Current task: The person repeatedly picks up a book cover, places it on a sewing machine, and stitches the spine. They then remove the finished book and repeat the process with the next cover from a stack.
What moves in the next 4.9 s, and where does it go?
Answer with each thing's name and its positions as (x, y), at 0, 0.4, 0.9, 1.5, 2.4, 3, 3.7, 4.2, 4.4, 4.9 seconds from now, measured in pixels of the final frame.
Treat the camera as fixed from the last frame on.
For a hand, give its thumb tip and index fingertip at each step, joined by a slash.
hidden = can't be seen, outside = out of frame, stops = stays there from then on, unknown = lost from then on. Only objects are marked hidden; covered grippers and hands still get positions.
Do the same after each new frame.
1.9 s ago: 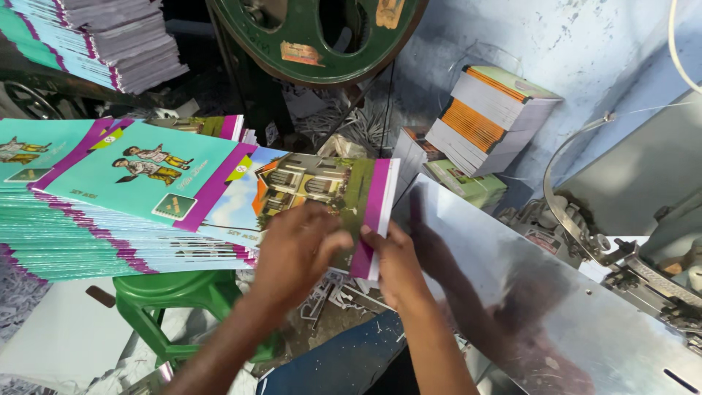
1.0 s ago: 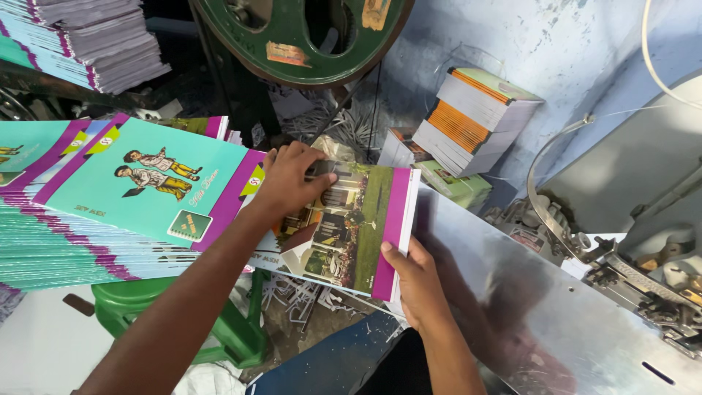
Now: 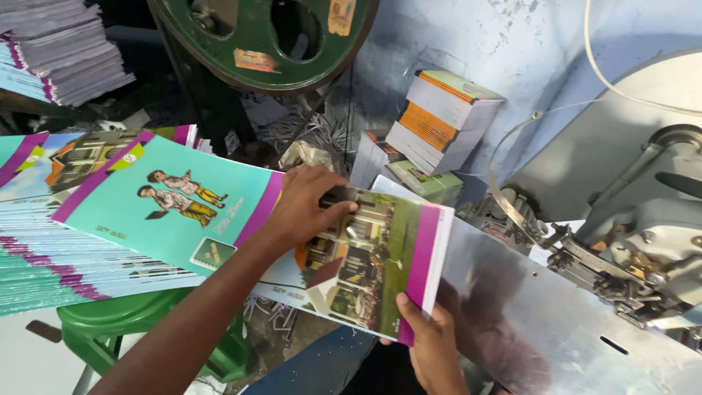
teal and blue notebook with purple stripes: (254, 225) (304, 242) (315, 245) (317, 245) (330, 244) (309, 239) (314, 204) (338, 198) (344, 199) (327, 190)
left hand: (352, 207)/(342, 187) (314, 199)/(301, 171) (261, 179)/(229, 146) (193, 165)/(178, 172) (193, 159)/(195, 146) (188, 148)/(186, 138) (190, 114)/(185, 105) (233, 107)/(233, 97) (246, 108)/(247, 98) (234, 98)/(237, 90)
right hand: (404, 298)/(393, 293) (445, 333)/(441, 318) (463, 345)/(461, 323) (462, 350)/(461, 331) (517, 354)/(502, 332) (467, 363)/(482, 311) (462, 319)/(465, 282) (478, 295)/(482, 263) (481, 293)/(483, 265) (457, 306)/(457, 281)

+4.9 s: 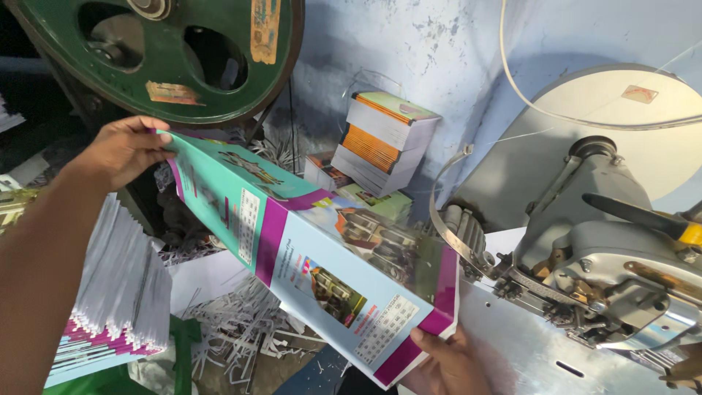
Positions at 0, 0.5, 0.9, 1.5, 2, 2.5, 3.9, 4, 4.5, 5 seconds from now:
teal and blue notebook with purple stripes: (273, 228) (270, 229) (286, 239) (322, 269) (350, 289) (378, 304) (399, 310) (400, 312) (413, 321) (446, 338)
left hand: (162, 137)/(164, 129) (160, 128)/(158, 119) (191, 142)/(190, 135) (240, 172)/(244, 168) (270, 188)/(277, 185) (291, 200)/(298, 197) (307, 204)/(312, 201) (309, 205)/(314, 202) (319, 214)/(322, 204) (346, 232)/(350, 212)
right hand: (419, 335)/(419, 307) (421, 298)/(412, 281) (426, 294)/(422, 282) (465, 319)/(489, 343) (506, 345)/(525, 357) (545, 368)/outside (573, 381)/(617, 345) (572, 382)/(617, 344) outside/(635, 358) outside/(683, 382)

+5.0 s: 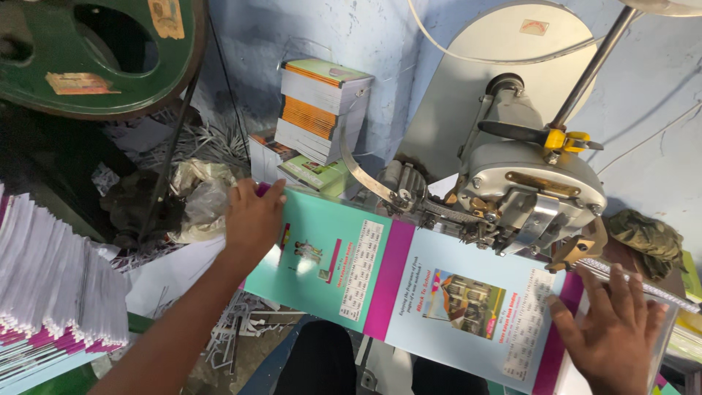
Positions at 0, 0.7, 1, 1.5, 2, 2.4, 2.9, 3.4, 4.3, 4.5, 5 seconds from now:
teal and blue notebook with purple stripes: (389, 280) (399, 283) (410, 286) (430, 293) (441, 294) (449, 297) (480, 309) (501, 318) (523, 326) (533, 335) (558, 340)
left hand: (283, 201)/(284, 182) (290, 201)/(291, 183) (300, 205)/(301, 187) (318, 212)/(318, 191) (326, 214)/(325, 193) (322, 231)/(315, 203) (342, 246)/(344, 222) (358, 254)/(364, 229) (376, 261)/(386, 235) (387, 264)/(396, 239) (405, 268)/(416, 243)
right hand: (553, 309)/(585, 271) (564, 307)/(597, 271) (530, 291)/(565, 270) (516, 292)/(534, 256) (529, 293)/(547, 259) (539, 297)/(559, 266) (501, 286)/(519, 253) (517, 292)/(534, 256) (520, 296)/(550, 258) (513, 296)/(526, 258) (536, 300)/(550, 264)

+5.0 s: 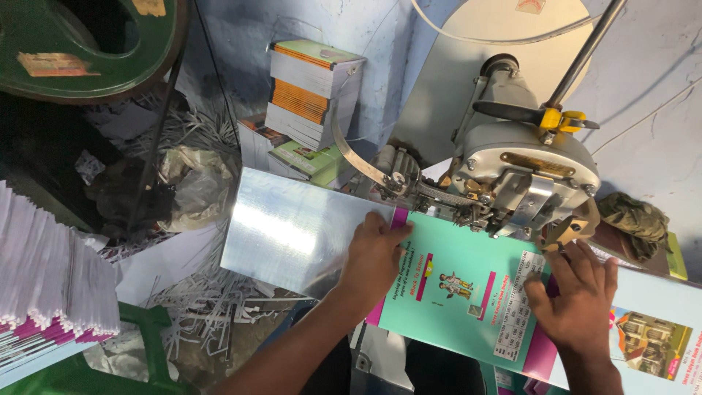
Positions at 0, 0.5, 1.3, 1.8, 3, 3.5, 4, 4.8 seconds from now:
teal and blue notebook with purple stripes: (552, 320) (572, 326) (602, 324) (625, 332) (643, 355) (695, 369) outside outside
left hand: (401, 252)/(412, 227) (415, 256)/(429, 230) (436, 262)/(449, 237) (442, 279)/(452, 244) (466, 283)/(477, 253) (505, 281)/(521, 250) (540, 308)/(546, 263) (587, 366)/(596, 323)
right hand: (531, 282)/(546, 246) (551, 288)/(568, 255) (502, 278)/(518, 240) (521, 281)/(536, 240) (595, 313)/(597, 258) (686, 355)/(667, 310) outside outside

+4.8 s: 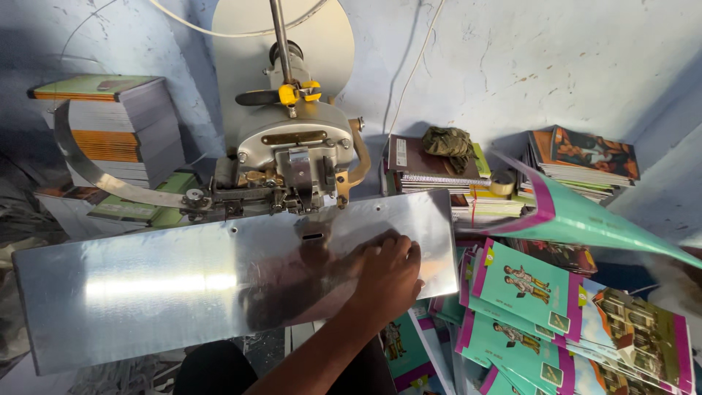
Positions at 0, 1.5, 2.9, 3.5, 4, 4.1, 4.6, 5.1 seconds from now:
teal and blue notebook with purple stripes: (587, 225) (557, 297) (557, 297) hidden hidden hidden hidden hidden
left hand: (420, 287)/(414, 249) (417, 283)/(409, 250) (193, 280)/(173, 253) (123, 312)/(87, 282) (106, 326)/(73, 291) (90, 329)/(54, 296) outside outside
right hand: (649, 280)/(647, 276) (571, 263)/(574, 259) (284, 264)/(278, 234) (183, 275)/(167, 253) (111, 288)/(95, 248) (101, 291)/(88, 246) (100, 295)/(88, 250) (99, 296)/(90, 253)

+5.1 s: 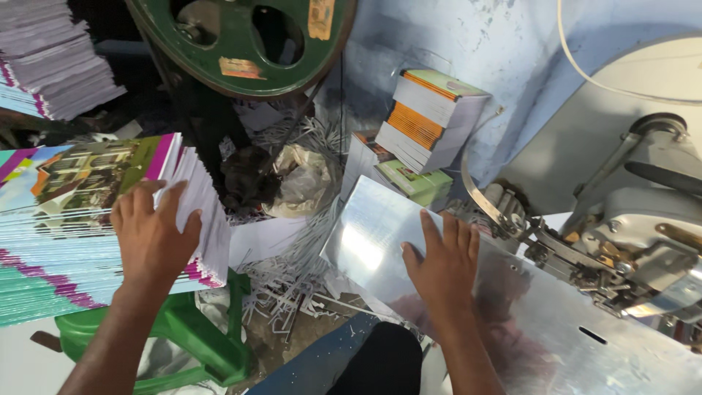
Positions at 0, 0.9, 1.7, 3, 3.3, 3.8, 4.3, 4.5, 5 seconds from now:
teal and blue notebook with purple stripes: (22, 176) (22, 176) outside (104, 196) (128, 202) (158, 202) (159, 209) (158, 207) (192, 210)
left hand: (196, 215)/(183, 185) (163, 213)/(153, 196) (130, 203)/(138, 195) (261, 253)/(272, 236) (278, 236)/(271, 233) (257, 168)/(252, 149) (261, 171)/(250, 163) (258, 168)/(247, 161) (295, 183)/(284, 168)
right hand: (404, 245)/(425, 213) (406, 245)/(427, 213) (405, 245)/(426, 213) (287, 215)/(283, 213) (309, 230)/(305, 218) (329, 235)/(327, 219) (331, 239)/(347, 214) (319, 243)/(318, 230) (339, 265)/(330, 263)

